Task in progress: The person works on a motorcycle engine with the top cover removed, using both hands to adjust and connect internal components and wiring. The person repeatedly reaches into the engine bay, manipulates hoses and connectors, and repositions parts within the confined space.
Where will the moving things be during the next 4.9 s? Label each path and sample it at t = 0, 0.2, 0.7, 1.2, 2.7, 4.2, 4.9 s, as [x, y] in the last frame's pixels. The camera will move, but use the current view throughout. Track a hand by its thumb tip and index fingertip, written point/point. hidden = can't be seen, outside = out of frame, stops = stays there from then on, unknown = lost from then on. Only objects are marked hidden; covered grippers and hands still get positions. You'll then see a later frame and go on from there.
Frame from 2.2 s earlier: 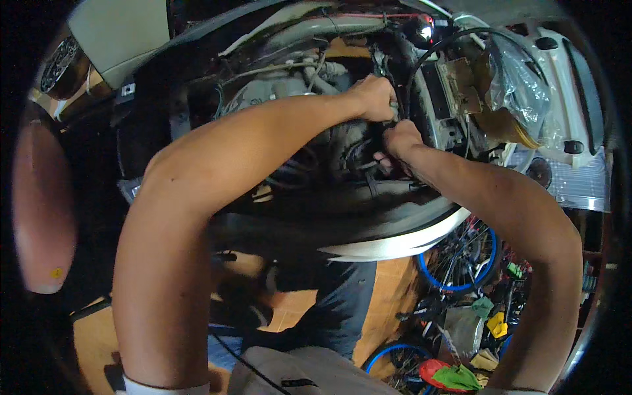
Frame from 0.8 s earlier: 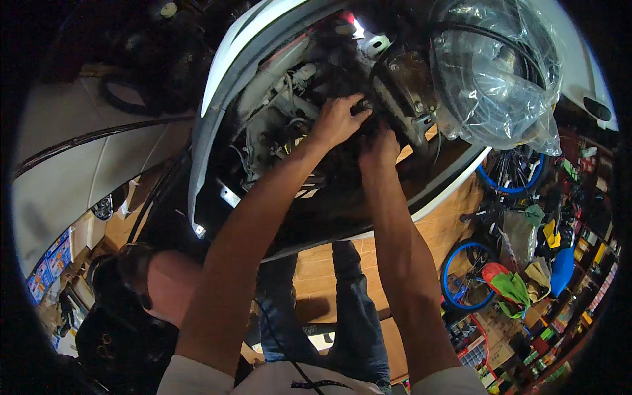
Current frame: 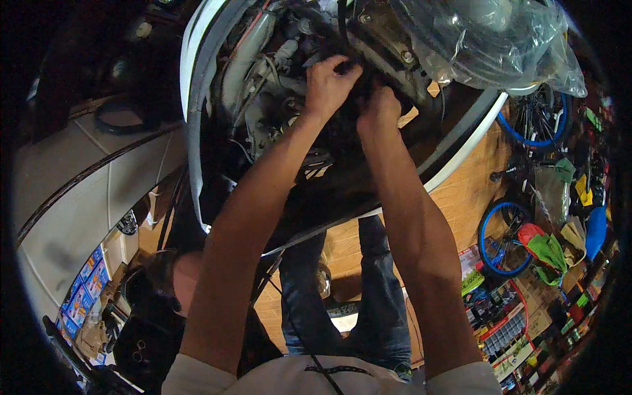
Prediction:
black rubber hose: [343, 25] [345, 32] [369, 40] [381, 9] [333, 7] [340, 21] [341, 32]
left hand: [362, 68]/[348, 61] [364, 67]/[350, 56] [370, 61]/[357, 51] [372, 61]/[362, 53] [398, 104]/[383, 95] [298, 148]/[291, 141] [309, 146]/[302, 136]
right hand: [379, 82]/[374, 74] [378, 78]/[372, 68] [381, 72]/[379, 68] [385, 73]/[382, 72] [442, 135]/[434, 128] [375, 109]/[354, 114] [376, 108]/[378, 108]

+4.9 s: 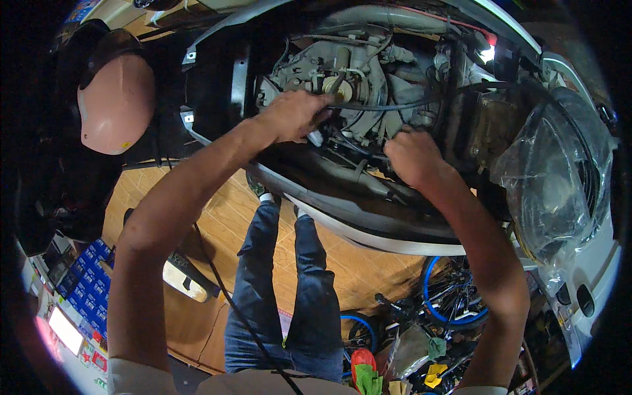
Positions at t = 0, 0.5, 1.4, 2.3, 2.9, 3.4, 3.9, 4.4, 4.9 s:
black rubber hose: [449, 93] [440, 112] [457, 126] [448, 127] [458, 97] [446, 111] [436, 116] [431, 115] [462, 127]
left hand: [327, 113]/[331, 102] [311, 124]/[313, 112] [318, 142]/[330, 131] [337, 147]/[345, 142] [323, 118]/[328, 111] [327, 111]/[325, 107] [334, 105]/[332, 105] [349, 105]/[344, 109] [343, 108]/[334, 113]
right hand: [395, 155]/[395, 156] [392, 150]/[393, 152] [387, 149]/[386, 147] [381, 143]/[381, 142] [394, 155]/[394, 153] [395, 149]/[392, 139] [355, 161]/[358, 153] [275, 226]/[275, 222] [260, 219]/[263, 207]

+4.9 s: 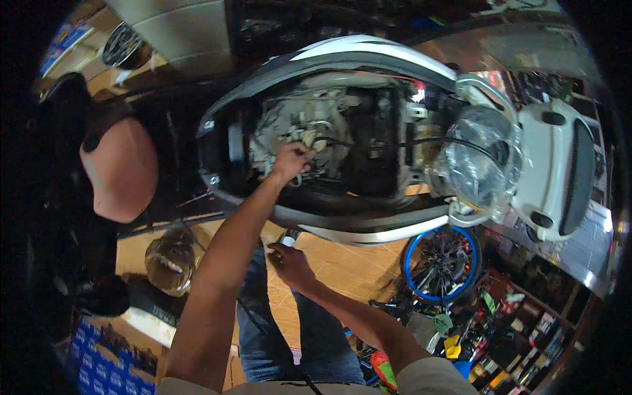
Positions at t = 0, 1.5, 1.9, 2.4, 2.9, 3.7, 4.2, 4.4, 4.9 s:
black rubber hose: [405, 144] [397, 146] [401, 144] [400, 144] [401, 149] [402, 147] [403, 148] [410, 125] [387, 149]
grey-handled scissors: [296, 178] [282, 176] [348, 192] [347, 174] [346, 171] [345, 170] [348, 172] [364, 174] [243, 228]
left hand: [314, 152]/[308, 157] [313, 154]/[303, 154] [313, 150]/[306, 153] [313, 158]/[308, 157] [318, 170]/[317, 167] [320, 171]/[320, 167] [316, 170]/[320, 164] [309, 161]/[309, 159] [291, 164]/[289, 157]
right hand: [272, 256]/[270, 246] [285, 187]/[283, 176] [362, 201]/[363, 185] [345, 189]/[367, 187] [342, 184]/[358, 183] [344, 184]/[367, 185] [347, 182]/[367, 184] [364, 204]/[367, 210] [242, 239]/[250, 227]

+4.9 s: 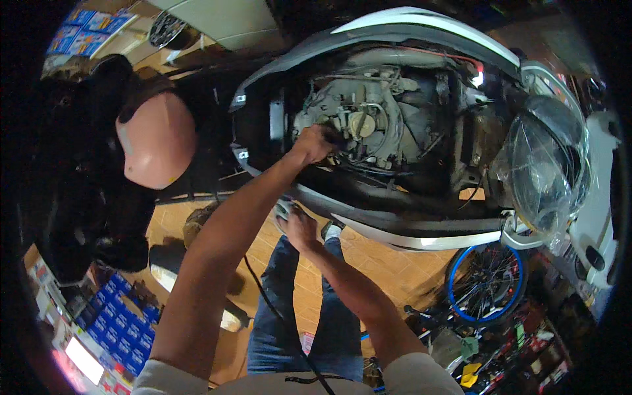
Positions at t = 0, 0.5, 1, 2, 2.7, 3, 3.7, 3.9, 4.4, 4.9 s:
black rubber hose: [439, 138] [457, 127] [454, 128] [459, 127] [462, 121] [458, 124] [455, 128] [457, 124] [454, 122] [452, 118]
left hand: [339, 148]/[338, 140] [323, 146]/[325, 141] [356, 126]/[358, 119] [366, 173]/[370, 174] [373, 170]/[369, 164] [360, 167]/[358, 164] [322, 147]/[320, 142] [355, 144]/[352, 142] [337, 148]/[335, 139] [365, 145]/[363, 136]
right hand: [280, 220]/[291, 208] [318, 264]/[321, 256] [379, 139]/[380, 131] [404, 161]/[404, 160] [395, 167]/[395, 161] [414, 178]/[416, 168] [401, 169]/[401, 171] [417, 189]/[416, 187] [429, 195]/[425, 189] [406, 161]/[404, 159]

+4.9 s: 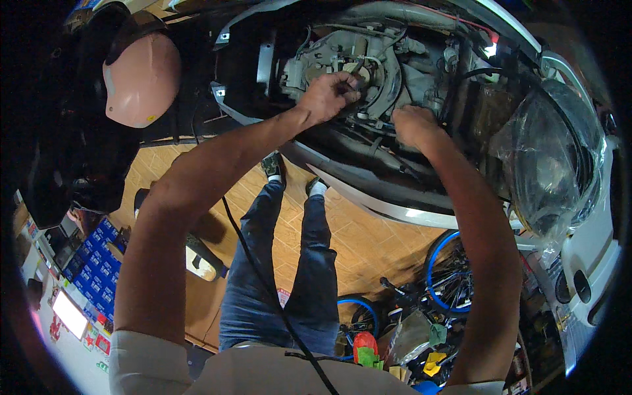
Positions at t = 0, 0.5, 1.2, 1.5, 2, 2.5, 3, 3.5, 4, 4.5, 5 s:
black rubber hose: [456, 84] [459, 84] [459, 83] [461, 83] [462, 83] [462, 77] [457, 73] [451, 79] [447, 86] [442, 80] [462, 91]
left hand: [357, 99]/[356, 90] [367, 119]/[362, 117] [343, 111]/[345, 106] [354, 111]/[352, 102] [358, 113]/[349, 110] [354, 104]/[348, 103] [354, 103]/[347, 100] [348, 98]/[341, 99] [345, 109]/[346, 104] [343, 111]/[344, 108] [346, 109]/[348, 111]
right hand: [400, 124]/[399, 123] [382, 120]/[388, 120] [383, 98]/[391, 97] [386, 100]/[397, 97] [367, 107]/[374, 110] [382, 119]/[395, 110] [397, 117]/[395, 113] [429, 154]/[425, 139] [449, 194]/[451, 182] [448, 183]/[454, 175] [392, 123]/[391, 120]

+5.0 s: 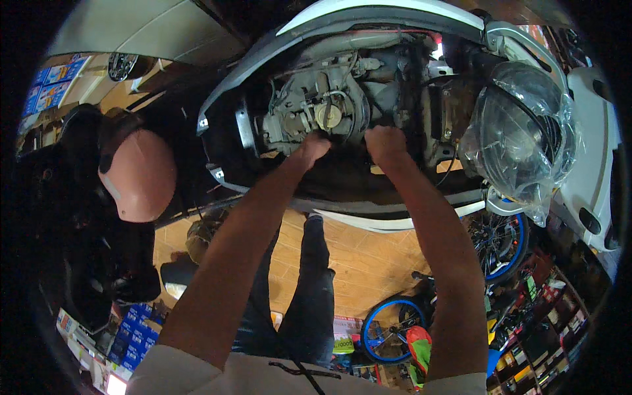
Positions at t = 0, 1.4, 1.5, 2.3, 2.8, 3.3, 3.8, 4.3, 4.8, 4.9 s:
black rubber hose: [425, 87] [404, 65] [404, 66] [407, 65] [403, 53] [397, 46] [413, 69] [432, 86] [418, 84] [418, 84]
left hand: [329, 140]/[331, 141] [215, 112]/[190, 99] [217, 111]/[198, 101] [226, 98]/[211, 70] [224, 98]/[210, 71] [222, 98]/[212, 72] [223, 97]/[209, 70] [229, 98]/[213, 70] stops
right hand: [373, 142]/[371, 139] [300, 128]/[304, 128] [300, 128]/[304, 128] [303, 122]/[312, 126] [322, 143]/[307, 138] [297, 123]/[312, 127] [317, 131]/[322, 132] [354, 129]/[345, 128] [345, 132]/[341, 128] [346, 131]/[340, 127]

